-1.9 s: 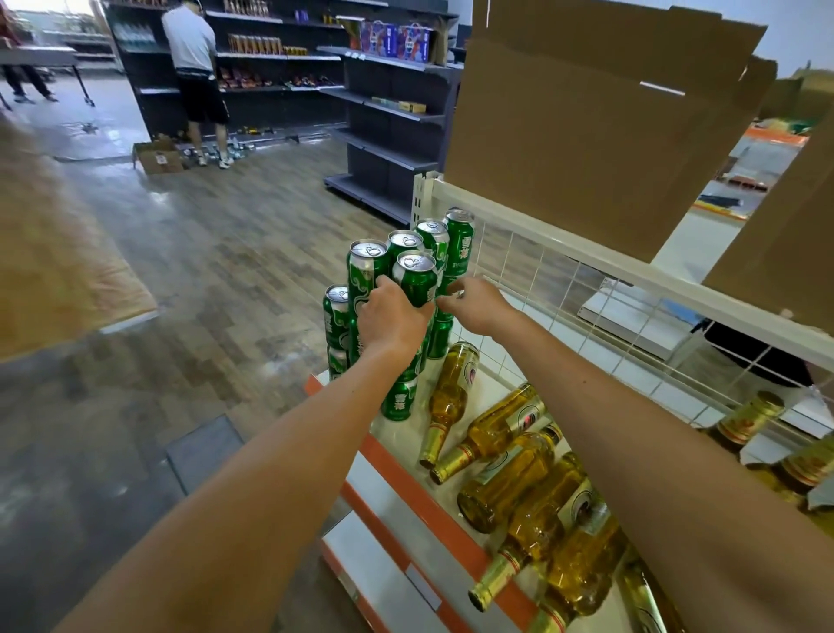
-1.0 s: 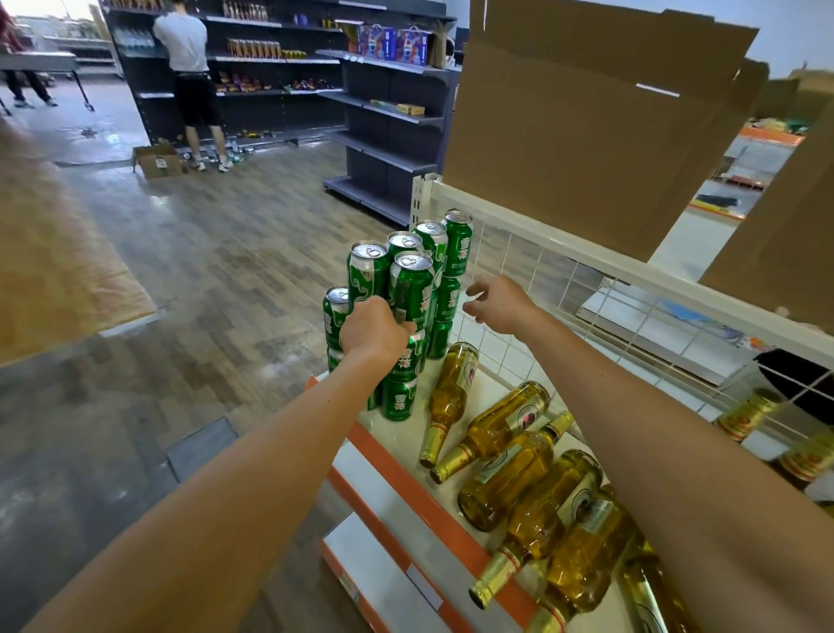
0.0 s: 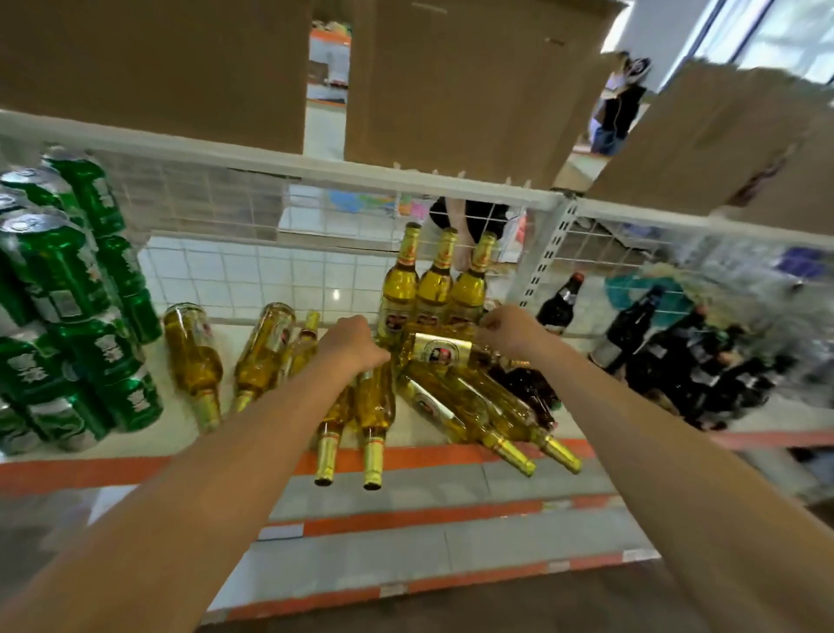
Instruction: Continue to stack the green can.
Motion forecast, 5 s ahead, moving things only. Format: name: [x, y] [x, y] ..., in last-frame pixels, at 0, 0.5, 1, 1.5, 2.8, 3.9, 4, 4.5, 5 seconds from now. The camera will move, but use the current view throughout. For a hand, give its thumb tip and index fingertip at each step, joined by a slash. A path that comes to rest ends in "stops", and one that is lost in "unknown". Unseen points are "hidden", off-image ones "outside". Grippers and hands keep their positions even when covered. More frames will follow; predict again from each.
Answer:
dark bottle with green cap: [537, 381] [537, 381] [537, 381] [537, 381] [538, 369] [598, 363] [593, 361] [607, 354] [607, 354]
left hand: [388, 353]/[367, 352] [431, 356]/[418, 354] [316, 337]/[297, 338] [376, 311]/[366, 309] [539, 335]/[544, 327] [620, 355]/[598, 343] [611, 355]/[593, 340] [505, 318]/[501, 318] [485, 326]/[476, 322]
right hand: [470, 332]/[478, 333] [559, 364]/[565, 361] [424, 301]/[425, 300] [506, 310]/[509, 308] [553, 373]/[566, 378] [620, 324]/[633, 318] [612, 313]/[626, 308] [501, 300]/[503, 292] [485, 315]/[497, 303]

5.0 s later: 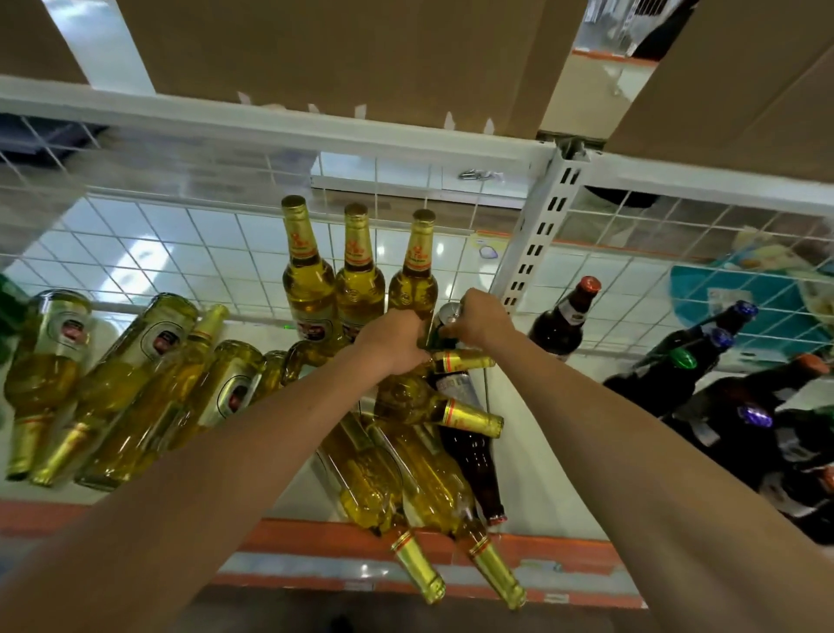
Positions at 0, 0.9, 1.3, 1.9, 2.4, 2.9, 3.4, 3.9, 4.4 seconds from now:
green beer can: [447, 326] [332, 309] [23, 379] outside outside outside stops
left hand: [426, 353]/[418, 342] [331, 329]/[283, 264] [39, 389]/outside outside outside [76, 384]/[79, 372] [197, 386]/[203, 376] [200, 423]/[207, 414] [202, 432]/[239, 408]
right hand: [438, 331]/[463, 313] [293, 297]/[349, 282] outside outside [25, 399]/[77, 383] [139, 350]/[178, 336] [232, 341]/[257, 325] [284, 367]/[301, 361] [202, 515]/[239, 519]

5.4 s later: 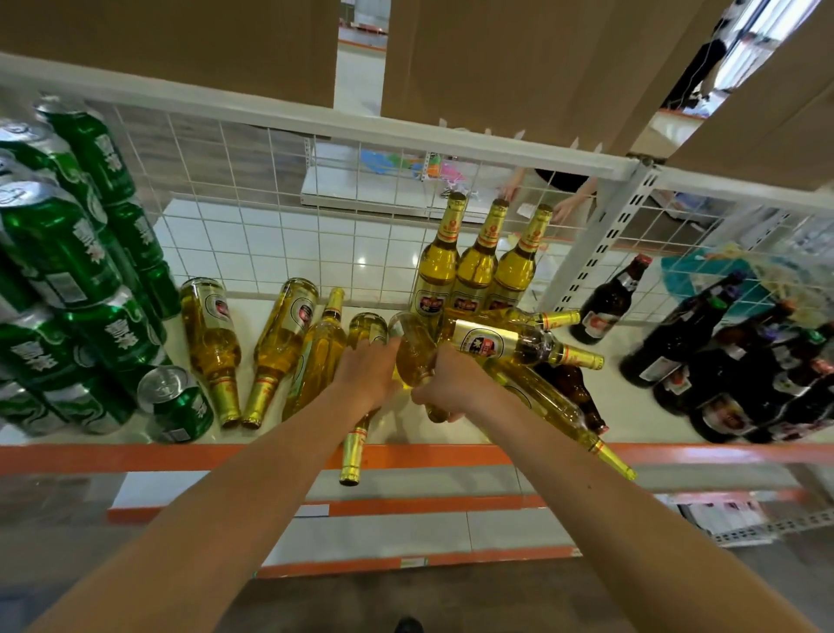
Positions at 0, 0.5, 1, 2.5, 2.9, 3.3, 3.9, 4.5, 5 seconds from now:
golden beer bottle: [417, 359] [409, 321] [406, 277] [403, 263] stops
golden beer bottle: [498, 342] [498, 342] [498, 342] [498, 332] [442, 296] [420, 312] [420, 324] stops
left hand: [400, 381]/[399, 333] [422, 342]/[403, 299] [416, 295]/[390, 277] [472, 352]/[475, 305] [439, 346]/[413, 315] [427, 349]/[398, 325] [423, 337]/[414, 313] [514, 359]/[507, 351] [490, 343]/[484, 324]
right hand: [412, 396]/[433, 361] [425, 317]/[427, 322] [412, 229]/[419, 221] [574, 323]/[571, 333] [475, 230]/[488, 242] [425, 247]/[442, 242] [425, 260]/[444, 245] [557, 314]/[567, 306] [569, 321]/[571, 323]

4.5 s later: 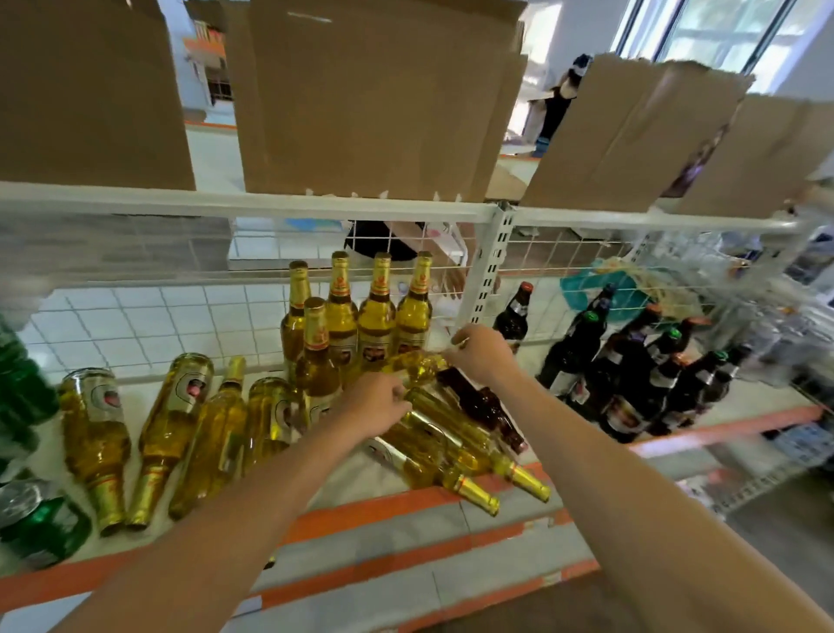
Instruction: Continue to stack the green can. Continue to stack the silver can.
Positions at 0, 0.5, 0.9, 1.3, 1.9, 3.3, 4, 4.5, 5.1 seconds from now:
golden beer bottle: [410, 368] [409, 367] [404, 360] [379, 343] stops
dark bottle with red cap: [480, 405] [480, 405] [480, 405] [480, 405] [490, 391] [526, 355] stops
golden beer bottle: [463, 437] [463, 437] [463, 437] [463, 437] [487, 426] [481, 422] [480, 408] [439, 343] [442, 338]
left hand: [410, 401]/[406, 393] [398, 387]/[389, 369] [392, 384]/[373, 358] [392, 364]/[363, 361] [464, 377]/[462, 354] [486, 364]/[485, 350] [446, 408]/[449, 374] [434, 369]/[423, 372] [380, 433]/[393, 396]
right hand: [443, 351]/[455, 342] [470, 353]/[475, 354] [461, 332]/[462, 337] [375, 297]/[373, 280] [495, 373]/[506, 363] [536, 317]/[526, 306] [521, 434]/[530, 422] [441, 314]/[446, 295] [447, 415]/[465, 424]

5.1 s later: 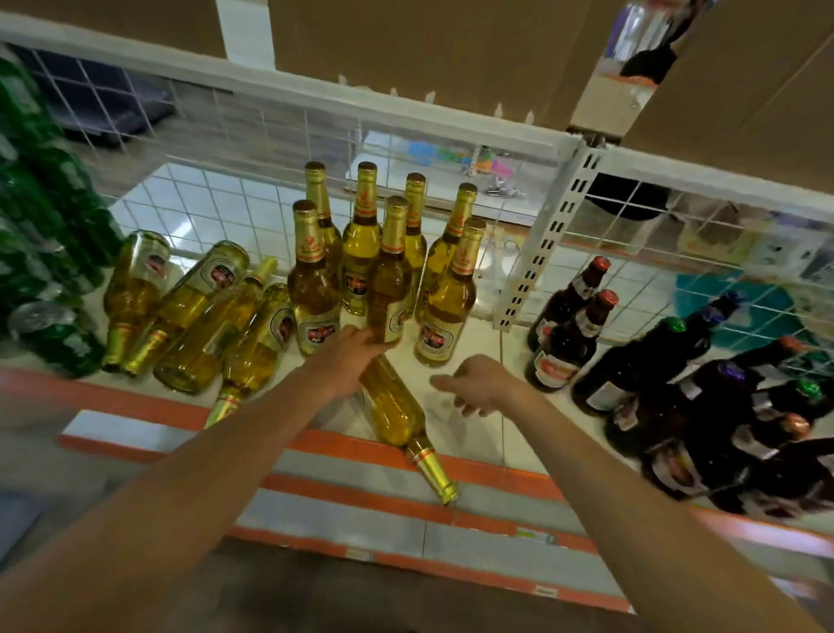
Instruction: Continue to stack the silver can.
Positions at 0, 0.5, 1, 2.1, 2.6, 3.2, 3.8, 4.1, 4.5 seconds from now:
golden beer bottle: [391, 405] [405, 364] [409, 332] stops
golden beer bottle: [257, 346] [257, 346] [257, 346] [266, 351] [291, 365] [360, 324] [354, 334] stops
golden beer bottle: [212, 337] [212, 337] [212, 337] [212, 337] [212, 337] [212, 337] [262, 323] [228, 315] [233, 312]
left hand: [363, 373]/[391, 340] [374, 379]/[375, 335] [413, 374]/[397, 353] [222, 364]/[256, 330] [260, 375]/[276, 324] [369, 374]/[347, 360] [266, 356]/[245, 342] [229, 336]/[226, 340] [233, 348]/[221, 317]
right hand: [429, 379]/[454, 397] [452, 387]/[474, 384] [418, 285]/[427, 261] [232, 424]/[256, 428] [299, 412]/[322, 402] [350, 281]/[369, 260] [264, 273]/[266, 268] [236, 278]/[256, 276] [256, 275]/[267, 281]

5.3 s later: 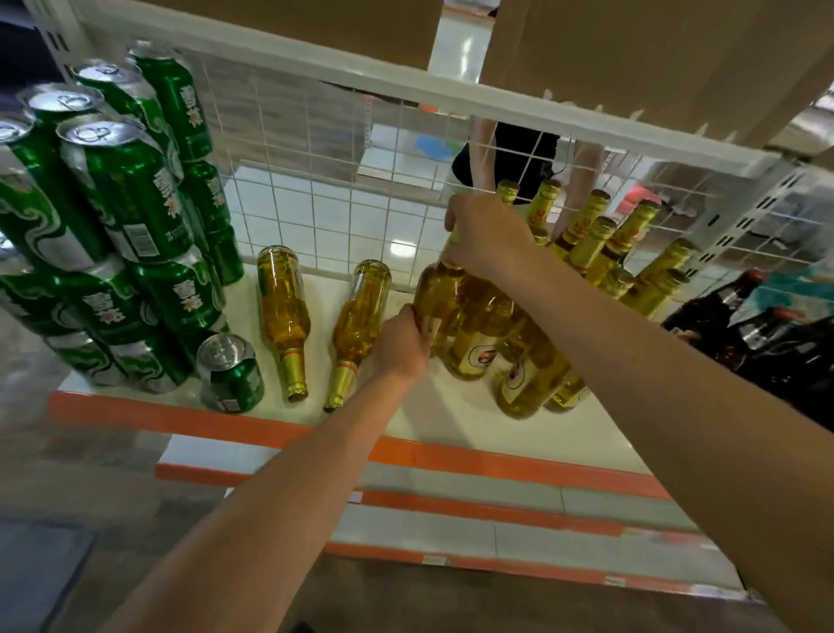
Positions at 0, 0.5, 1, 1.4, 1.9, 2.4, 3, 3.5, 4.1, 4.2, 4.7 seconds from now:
golden beer bottle: [360, 320] [360, 320] [348, 310] [351, 317] [360, 319] [366, 316] [440, 341] [449, 332] stops
golden beer bottle: [284, 311] [284, 311] [284, 311] [284, 311] [284, 311] [284, 311] [284, 311] [296, 310] [293, 309] [295, 308] [338, 290]
left hand: [434, 323]/[426, 328] [321, 314]/[328, 296] [322, 287]/[349, 265] [348, 305]/[371, 271] [337, 307]/[385, 282] [376, 334]/[390, 298] [418, 385]/[421, 346] [317, 309]/[339, 280] [299, 297]/[303, 287] [293, 294]/[303, 283] [319, 312]/[336, 279]
right hand: [460, 243]/[453, 220] [399, 259]/[391, 240] [323, 315]/[354, 335] [351, 365]/[358, 339] [358, 379]/[339, 375] [374, 324]/[361, 293] [461, 283]/[457, 275] [395, 321]/[386, 292] [316, 373]/[294, 371] [316, 365]/[293, 365] [339, 287]/[325, 259]

